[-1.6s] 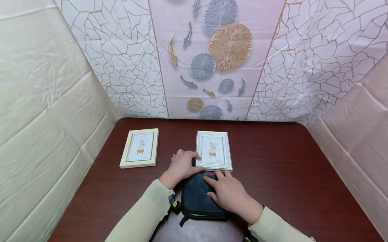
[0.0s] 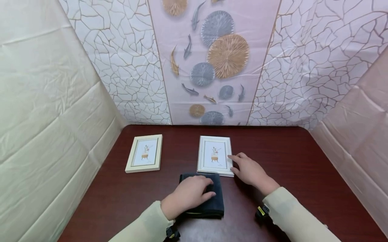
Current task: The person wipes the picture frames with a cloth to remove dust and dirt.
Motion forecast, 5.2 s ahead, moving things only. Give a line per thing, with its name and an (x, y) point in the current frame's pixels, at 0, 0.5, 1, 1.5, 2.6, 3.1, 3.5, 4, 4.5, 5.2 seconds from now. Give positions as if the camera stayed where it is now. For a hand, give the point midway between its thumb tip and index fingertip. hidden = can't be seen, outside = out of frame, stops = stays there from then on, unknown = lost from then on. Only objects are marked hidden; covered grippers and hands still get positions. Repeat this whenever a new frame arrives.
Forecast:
dark blue folded cloth: (201, 195) (201, 195) (184, 184) (183, 174) (184, 174) (184, 173) (186, 171) (186, 166) (188, 159) (189, 152)
left hand: (219, 187) (221, 189) (201, 174) (204, 167) (207, 167) (207, 166) (206, 162) (207, 156) (208, 150) (208, 144)

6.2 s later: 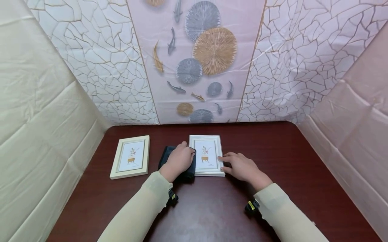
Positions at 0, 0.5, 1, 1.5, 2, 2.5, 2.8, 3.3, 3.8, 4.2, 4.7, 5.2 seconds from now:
dark blue folded cloth: (178, 164) (175, 176) (176, 181) (175, 183) (178, 186) (182, 193) (186, 197) (194, 200) (203, 202) stops
left hand: (198, 154) (198, 165) (198, 169) (196, 175) (199, 183) (206, 191) (211, 197) (219, 200) (229, 204) (229, 204) (227, 201) (225, 200)

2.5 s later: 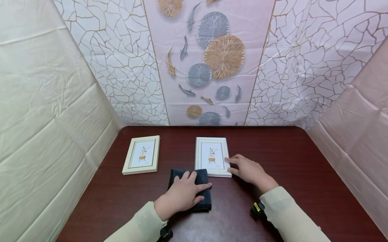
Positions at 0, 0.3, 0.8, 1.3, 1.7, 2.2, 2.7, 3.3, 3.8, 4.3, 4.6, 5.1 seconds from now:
dark blue folded cloth: (190, 190) (194, 195) (201, 197) (209, 200) stops
white picture frame: (212, 157) (212, 157) (212, 157) (212, 157) (212, 157) (212, 157) (212, 157) (212, 157) (212, 156) (221, 155) (227, 155) (244, 154)
left hand: (213, 190) (218, 195) (225, 199) (235, 203) (235, 203) (233, 200) (231, 199) (228, 197) stops
right hand: (230, 164) (230, 164) (230, 163) (230, 163) (230, 163) (230, 164) (229, 163) (229, 164) (230, 164) (239, 163) (246, 163) (264, 162)

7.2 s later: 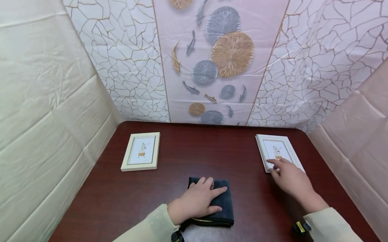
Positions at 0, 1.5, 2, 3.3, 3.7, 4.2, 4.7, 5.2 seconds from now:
dark blue folded cloth: (210, 201) (210, 201) (210, 201) (210, 201) (211, 201) (221, 202) (246, 193) (239, 188)
cream picture frame: (141, 151) (142, 152) (160, 152) (201, 158) stops
left hand: (229, 198) (137, 160) (156, 160) (196, 169) stops
right hand: (272, 164) (246, 191) (246, 192) (233, 189) (233, 188) (240, 183) (241, 170) (226, 163)

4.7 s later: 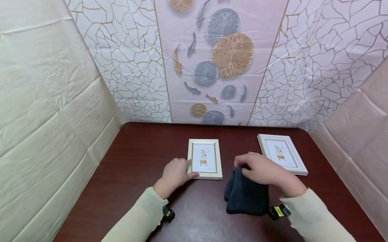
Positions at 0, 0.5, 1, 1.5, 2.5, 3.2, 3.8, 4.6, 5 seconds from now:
dark blue folded cloth: (247, 191) (240, 187) (239, 186) (238, 184) (233, 168) (231, 157) (230, 153) (227, 151) (226, 150)
right hand: (242, 169) (228, 163) (224, 174) (222, 172) (219, 157) (218, 147) (217, 144) (216, 141) (214, 140)

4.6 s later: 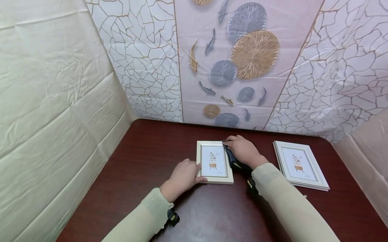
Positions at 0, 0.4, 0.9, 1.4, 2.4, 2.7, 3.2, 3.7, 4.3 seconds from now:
dark blue folded cloth: (241, 157) (239, 155) (235, 153) (225, 150) (226, 151) (231, 153) (235, 155) (236, 159) (238, 167)
right hand: (229, 145) (226, 144) (222, 144) (210, 145) (213, 146) (219, 145) (225, 146) (228, 146) (229, 152)

